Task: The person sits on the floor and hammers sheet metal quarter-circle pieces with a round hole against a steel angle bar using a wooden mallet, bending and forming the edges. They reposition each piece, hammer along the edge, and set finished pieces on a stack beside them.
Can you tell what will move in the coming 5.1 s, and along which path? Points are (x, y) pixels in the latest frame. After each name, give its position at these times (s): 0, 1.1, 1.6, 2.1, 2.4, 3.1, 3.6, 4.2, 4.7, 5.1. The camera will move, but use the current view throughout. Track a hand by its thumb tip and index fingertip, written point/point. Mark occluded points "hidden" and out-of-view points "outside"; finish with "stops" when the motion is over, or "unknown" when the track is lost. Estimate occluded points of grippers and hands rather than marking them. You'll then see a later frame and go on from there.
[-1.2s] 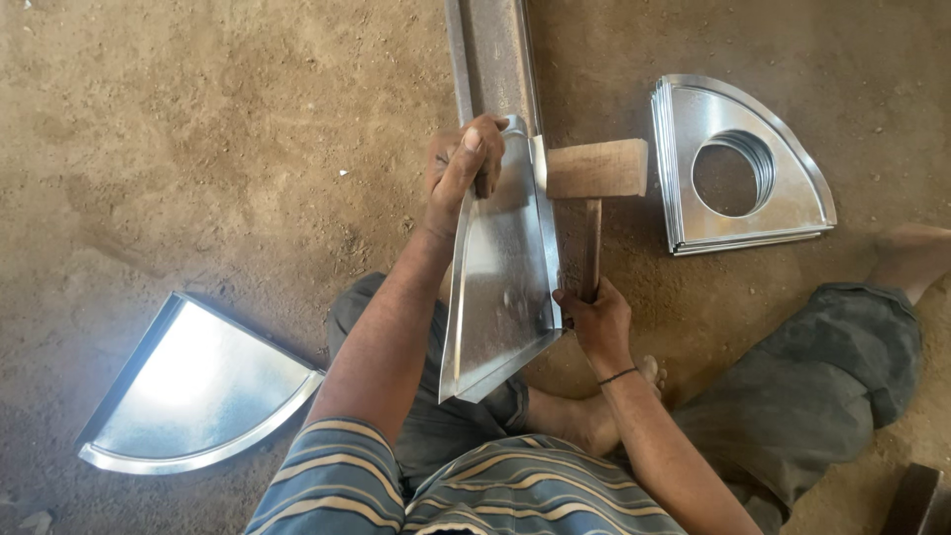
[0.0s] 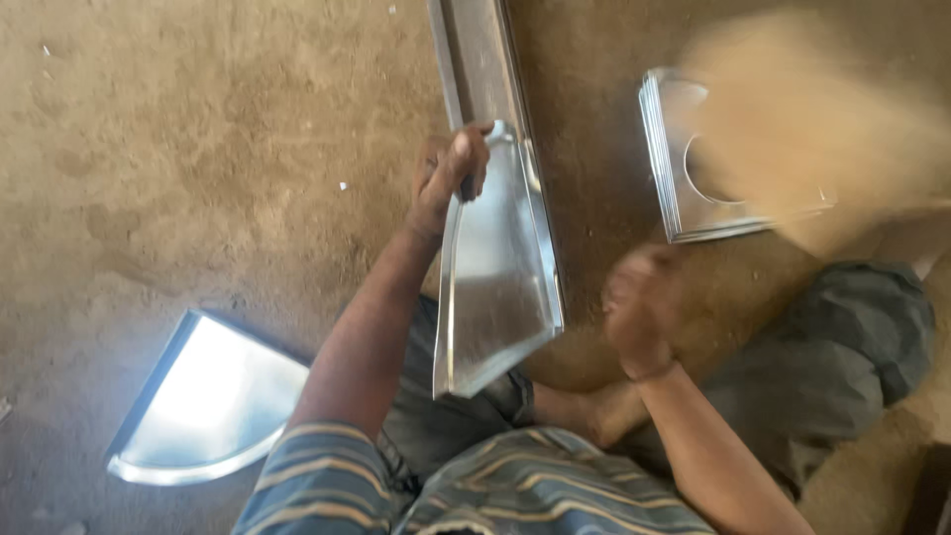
wooden mallet: (810, 131) (587, 140) (582, 160) (703, 108) (614, 180) (841, 296) (613, 257) (645, 269) (622, 278) (648, 278)
quarter-circle sheet metal piece without hole: (496, 270) (497, 276) (509, 278) (528, 292) (542, 293) (550, 298) (545, 297) (548, 287) stops
left hand: (461, 144)/(473, 185) (446, 151)/(463, 195) (423, 191)/(478, 195) (471, 279)/(464, 284) (474, 280)/(466, 281) (484, 289)/(464, 283) (478, 288)/(460, 279) (476, 298)/(457, 282) (486, 266)/(464, 261) (475, 281)/(461, 263)
right hand: (666, 245)/(642, 270) (637, 230)/(621, 258) (566, 257)/(571, 275) (696, 279)/(665, 292) (623, 304)/(616, 312) (692, 363)/(666, 366) (607, 366)/(601, 381) (630, 360)/(615, 382) (624, 377)/(620, 375) (624, 365)/(613, 387)

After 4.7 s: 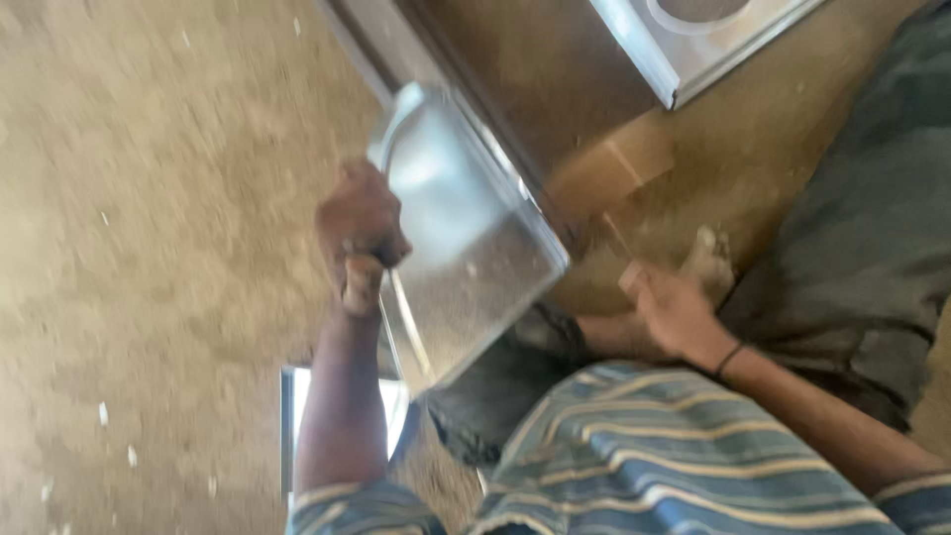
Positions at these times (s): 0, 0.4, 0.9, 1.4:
wooden mallet: (611, 169) (656, 149) (612, 139) (772, 79)
right hand: (652, 274)/(656, 271) (669, 255)/(667, 282) (665, 224)/(646, 244) (687, 208)/(661, 209)

